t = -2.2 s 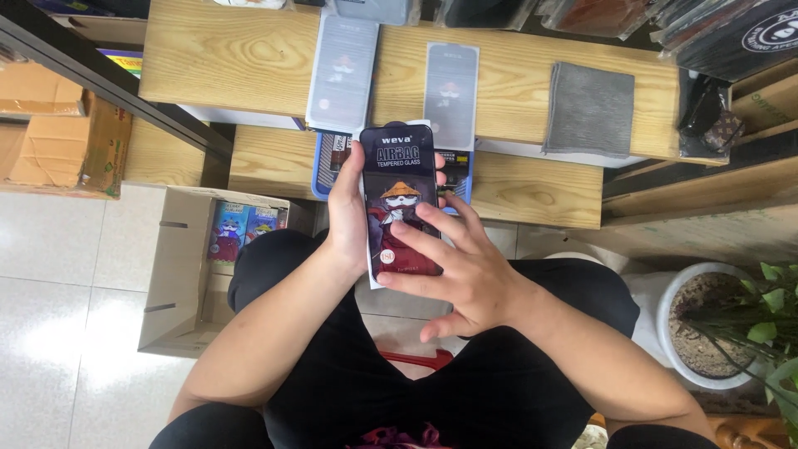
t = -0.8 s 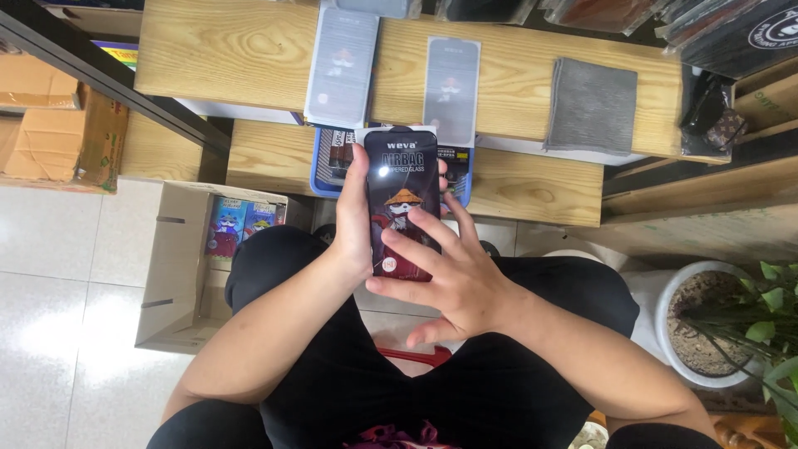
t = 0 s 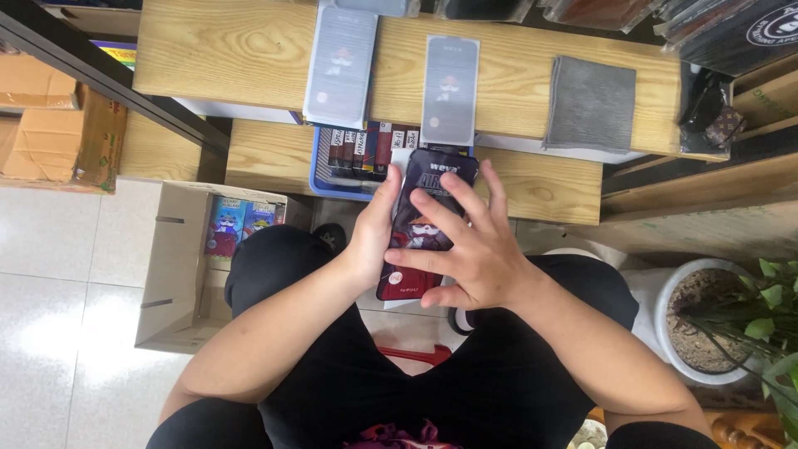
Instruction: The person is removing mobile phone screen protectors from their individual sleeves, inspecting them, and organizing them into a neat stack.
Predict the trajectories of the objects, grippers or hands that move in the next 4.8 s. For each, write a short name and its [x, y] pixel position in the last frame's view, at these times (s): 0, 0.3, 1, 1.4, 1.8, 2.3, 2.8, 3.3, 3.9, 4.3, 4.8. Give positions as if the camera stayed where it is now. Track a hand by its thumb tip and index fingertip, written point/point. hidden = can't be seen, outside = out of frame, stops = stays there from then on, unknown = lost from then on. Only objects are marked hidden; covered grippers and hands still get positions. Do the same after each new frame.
printed glass screen protector: [425, 224] [428, 233] [441, 246] [442, 249] [432, 229] [422, 220] [432, 228] [387, 185] [358, 164] [372, 173] [382, 174]
translucent white sleeve: [421, 227] [426, 235] [437, 247] [438, 249] [428, 230] [420, 224] [430, 230] [388, 191] [361, 174] [370, 183] [374, 187]
left hand: [391, 162]/[458, 169] [411, 173]/[463, 180] [432, 188]/[479, 215] [436, 195]/[478, 221] [414, 176]/[461, 192] [384, 149]/[464, 173] [406, 163]/[457, 182] [339, 128]/[415, 134] [298, 119]/[369, 98] [304, 128]/[343, 96] [312, 132]/[344, 102]
right hand: [422, 308]/[385, 256] [438, 287]/[403, 230] [463, 238]/[451, 169] [458, 241]/[459, 166] [483, 199]/[477, 135] [499, 167]/[511, 207] [487, 222]/[478, 138] [448, 283]/[425, 199] [440, 301]/[413, 214] [430, 318]/[399, 247] [441, 315]/[410, 242]

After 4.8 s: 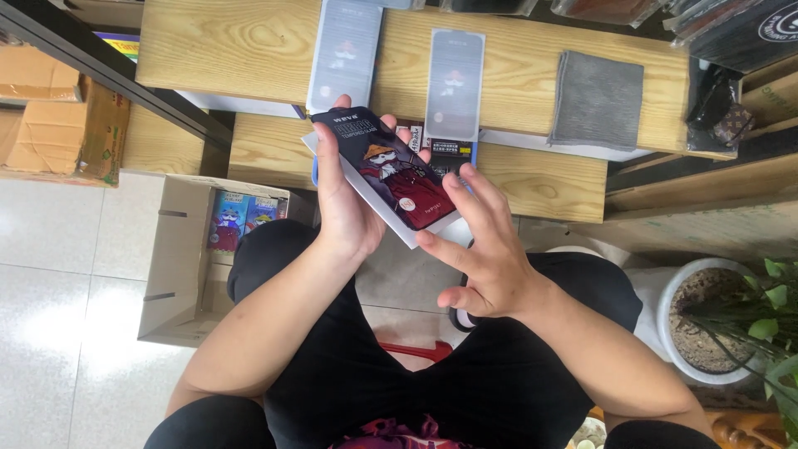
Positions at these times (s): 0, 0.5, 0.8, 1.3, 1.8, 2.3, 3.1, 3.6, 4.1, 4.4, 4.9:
printed glass screen protector: [385, 168] [366, 162] [376, 162] [398, 170] [433, 200] [452, 219] [460, 220] [489, 223] [522, 213] stops
translucent white sleeve: [378, 182] [369, 175] [374, 175] [380, 185] [408, 206] [429, 221] [435, 220] [429, 216] [427, 206] stops
left hand: [315, 125]/[348, 96] [287, 118]/[344, 89] [302, 116]/[351, 92] [344, 122]/[361, 99] [418, 165]/[416, 114] [458, 229]/[451, 125] [484, 254]/[475, 153] [469, 214]/[460, 126] [423, 167]/[458, 138] [426, 167]/[447, 178] [436, 171]/[444, 175]
right hand: [444, 311]/[413, 238] [463, 282]/[442, 197] [457, 293]/[436, 208] [454, 323]/[423, 240] [465, 303]/[423, 236] [483, 287]/[445, 216] [486, 213]/[490, 141] [531, 188]/[497, 126] [591, 158]/[518, 123] [600, 165]/[522, 125] [594, 165]/[526, 118]

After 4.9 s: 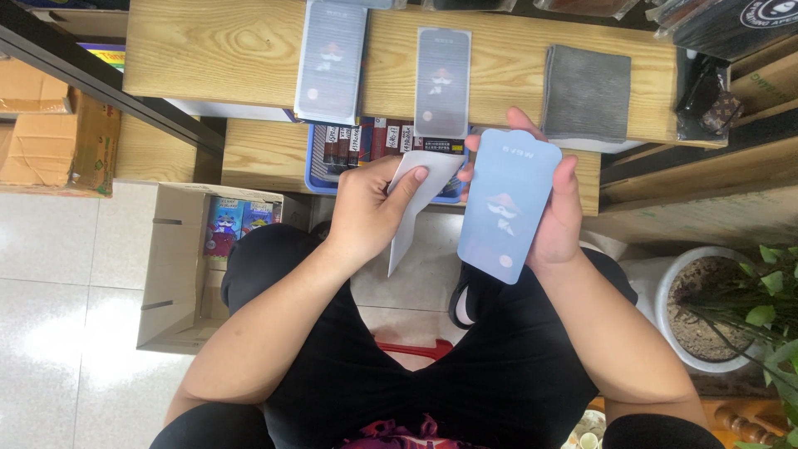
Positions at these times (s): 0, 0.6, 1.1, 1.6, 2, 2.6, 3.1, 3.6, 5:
printed glass screen protector: [509, 205] [511, 203] [510, 201] [514, 198] [531, 180] [510, 156] [434, 187] [417, 219] [445, 237]
translucent white sleeve: [415, 203] [416, 200] [414, 200] [420, 185] [420, 177] [398, 199] [429, 193] [417, 219] [445, 237]
left hand: [420, 170]/[428, 173] [419, 169]/[424, 165] [420, 172]/[425, 166] [420, 173]/[426, 173] [419, 176]/[424, 176] [424, 190]/[437, 178] [437, 192]/[435, 200] [437, 181]/[442, 182] [450, 195]/[436, 214]
right hand: [573, 158]/[506, 113] [577, 143]/[505, 109] [577, 147]/[502, 114] [583, 146]/[509, 110] [615, 142]/[572, 92] [612, 127]/[587, 110] [487, 172]/[475, 137] [446, 206]/[445, 168] [488, 175]/[477, 204]

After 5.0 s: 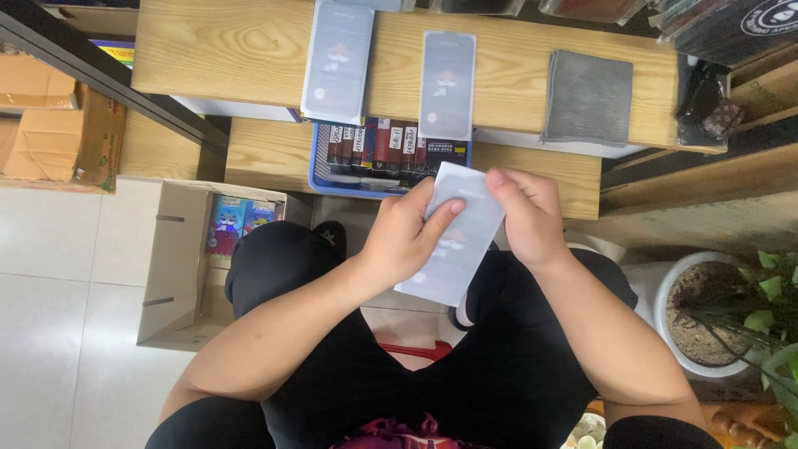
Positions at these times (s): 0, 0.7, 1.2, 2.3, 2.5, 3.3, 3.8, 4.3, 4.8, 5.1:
printed glass screen protector: [451, 234] [409, 199] [403, 168] [441, 216] [410, 164] [343, 63] stops
translucent white sleeve: [451, 234] [409, 199] [403, 168] [441, 216] [410, 164] [343, 63] stops
printed glass screen protector: [446, 85] [446, 85] [446, 85] [446, 85] [446, 85] [446, 85] [446, 85] [454, 93] [406, 173] [424, 188]
translucent white sleeve: [446, 85] [446, 85] [446, 85] [446, 85] [446, 85] [446, 85] [446, 85] [454, 93] [406, 173] [424, 192]
left hand: [457, 193]/[443, 212] [353, 126]/[365, 155] [396, 137]/[425, 127] [436, 228]/[462, 193] [402, 178]/[414, 141] [330, 59]/[320, 36] [411, 97]/[403, 73] [438, 181]/[430, 161] [359, 114]/[446, 125] [366, 136]/[476, 166]
right hand: [493, 174]/[483, 203] [414, 265]/[413, 280] [448, 211]/[454, 203] [460, 185]/[462, 129] [474, 166]/[477, 121] [439, 222]/[432, 185] [458, 109]/[476, 128] [465, 125]/[471, 117] [422, 225]/[414, 223] [413, 245]/[414, 249]

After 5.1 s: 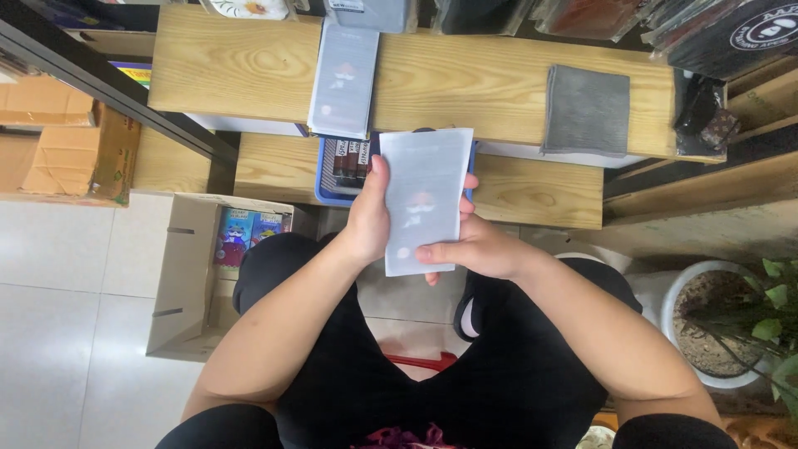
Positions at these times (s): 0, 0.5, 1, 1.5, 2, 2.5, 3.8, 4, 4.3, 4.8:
printed glass screen protector: [423, 198] [411, 162] [474, 239] [563, 153] [458, 241] [425, 220] [397, 196] [393, 194] [407, 204] [423, 220]
translucent white sleeve: [423, 202] [414, 195] [469, 267] [469, 283] [456, 253] [424, 226] [398, 200] [396, 197] [406, 208] [419, 220]
left hand: [369, 149]/[474, 177] [369, 142]/[462, 169] [460, 206]/[509, 250] [465, 220]/[525, 247] [434, 178]/[504, 212] [396, 154]/[461, 154] [351, 137]/[405, 114] [349, 134]/[402, 112] [374, 143]/[422, 127] [399, 158]/[444, 150]
right hand: [415, 253]/[416, 257] [441, 225]/[435, 218] [534, 194]/[468, 144] [665, 92]/[591, 74] [556, 140]/[489, 127] [476, 206]/[464, 133] [420, 325]/[379, 256] [417, 339]/[371, 281] [438, 262]/[415, 194] [439, 232]/[425, 163]

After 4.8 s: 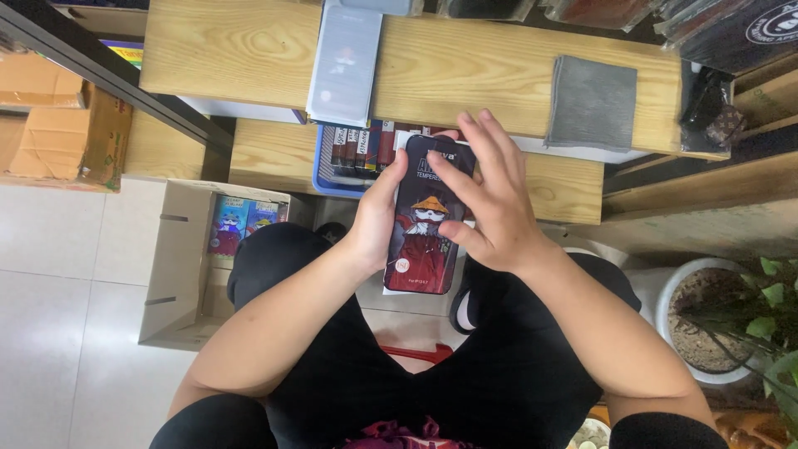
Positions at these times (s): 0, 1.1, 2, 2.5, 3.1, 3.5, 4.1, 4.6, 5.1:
printed glass screen protector: [429, 215] [417, 201] [428, 212] [419, 202] [442, 233] [430, 216] [429, 206] [394, 178] [357, 154]
translucent white sleeve: [425, 215] [414, 206] [426, 214] [416, 206] [439, 235] [428, 221] [422, 211] [391, 186] [356, 163]
left hand: [403, 149]/[450, 143] [377, 140]/[432, 125] [402, 148]/[459, 157] [380, 141]/[451, 150] [430, 172]/[476, 207] [406, 158]/[472, 171] [392, 136]/[456, 145] [344, 119]/[414, 119] [299, 108]/[334, 77]
right hand: [444, 228]/[430, 155] [417, 293]/[378, 240] [460, 239]/[439, 161] [413, 300]/[376, 239] [456, 225]/[439, 151] [464, 208]/[454, 132] [463, 203]/[464, 122] [450, 243]/[431, 158] [455, 274]/[418, 199]

